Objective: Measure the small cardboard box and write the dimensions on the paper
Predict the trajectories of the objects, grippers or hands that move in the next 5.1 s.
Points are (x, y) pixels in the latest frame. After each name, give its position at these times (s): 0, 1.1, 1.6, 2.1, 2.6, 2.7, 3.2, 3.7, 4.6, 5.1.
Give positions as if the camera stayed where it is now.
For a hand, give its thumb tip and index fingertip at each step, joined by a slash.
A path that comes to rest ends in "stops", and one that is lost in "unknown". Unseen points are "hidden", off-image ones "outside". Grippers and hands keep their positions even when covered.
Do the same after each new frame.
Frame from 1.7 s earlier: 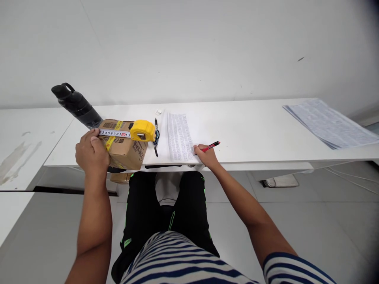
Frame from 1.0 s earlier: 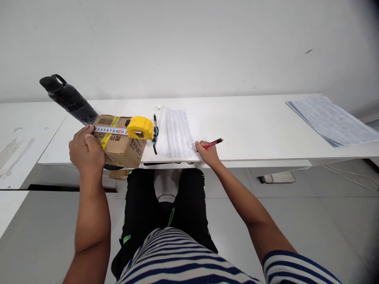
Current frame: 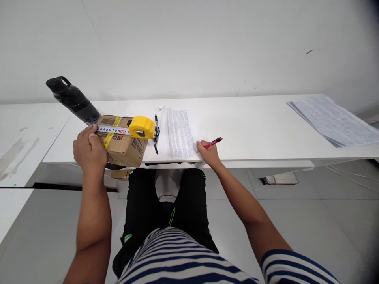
small cardboard box with yellow tape: (121, 142) (118, 148) (101, 176) (100, 161) (100, 168) (102, 167) (108, 165) (106, 159) (116, 150) (120, 156)
yellow tape measure: (142, 128) (144, 135) (134, 135) (108, 134) (67, 144) (65, 145) (72, 145) (111, 141) (144, 141) (85, 137)
red and black pen: (210, 144) (189, 139) stops
left hand: (91, 136)/(97, 127) (92, 140)/(97, 130) (72, 164)/(79, 157) (73, 155)/(77, 149) (81, 161)/(86, 153) (78, 159)/(87, 153) (82, 158)/(71, 158) (81, 157)/(80, 148) (92, 147)/(92, 134) (92, 149)/(77, 136)
right hand: (197, 143)/(203, 152) (150, 153)/(156, 119) (127, 136)/(140, 122) (100, 129)/(111, 127) (64, 154)/(62, 130) (61, 154)/(55, 136) (69, 151)/(61, 137) (109, 148)/(104, 133) (141, 147)/(138, 130) (83, 144)/(71, 128)

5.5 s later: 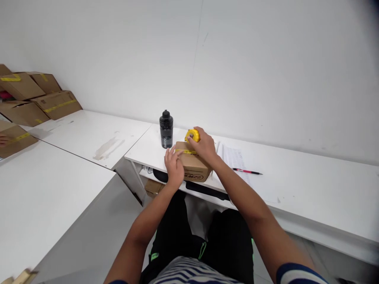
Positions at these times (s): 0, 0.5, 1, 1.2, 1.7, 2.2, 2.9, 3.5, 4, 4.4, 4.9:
small cardboard box with yellow tape: (194, 163) (196, 168) (195, 163) (196, 160) (195, 161) (196, 160) (195, 160) (187, 162) (182, 166) (188, 160) (190, 166)
yellow tape measure: (192, 136) (191, 140) (204, 148) (218, 157) (223, 165) (226, 166) (223, 162) (231, 156) (220, 159) (216, 158) (181, 142)
left hand: (178, 159)/(183, 151) (186, 159)/(188, 151) (186, 159)/(187, 152) (186, 157)/(187, 151) (190, 146)/(188, 140) (190, 147)/(189, 141) (189, 147)/(184, 137) (173, 152)/(174, 145) (163, 163)/(162, 153) (166, 147)/(173, 146) (179, 155)/(168, 145)
right hand: (186, 136)/(189, 127) (188, 142)/(189, 132) (201, 152)/(200, 142) (214, 161)/(213, 150) (220, 168)/(219, 156) (223, 170)/(223, 158) (219, 166)/(221, 153) (228, 157)/(236, 147) (221, 158)/(227, 148) (213, 159)/(221, 147) (178, 144)/(173, 134)

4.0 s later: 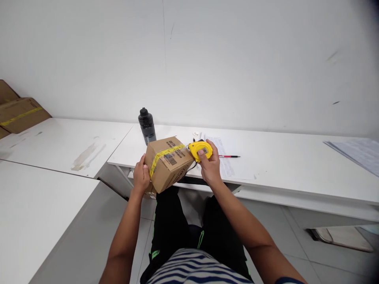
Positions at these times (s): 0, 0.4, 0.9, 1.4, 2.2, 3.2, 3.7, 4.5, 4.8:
small cardboard box with yellow tape: (168, 163) (172, 157) (175, 162) (178, 162) (175, 156) (177, 160) (166, 148) (169, 146) (169, 146)
yellow tape measure: (200, 151) (195, 151) (161, 140) (163, 142) (204, 145) (160, 144) (208, 178) (210, 194) (225, 190)
left hand: (147, 164)/(146, 154) (148, 147)/(156, 145) (161, 153)/(150, 145) (162, 153)/(155, 144) (161, 151)/(159, 143) (161, 154)/(146, 147) (144, 147)/(149, 143) (219, 202)/(209, 186) (233, 201)/(227, 182)
right hand: (200, 150)/(206, 139) (193, 152)/(199, 139) (159, 143)/(152, 133) (163, 146)/(155, 136) (202, 149)/(195, 139) (160, 147)/(151, 137) (208, 181)/(211, 167) (220, 191)/(208, 185) (237, 157)/(235, 153)

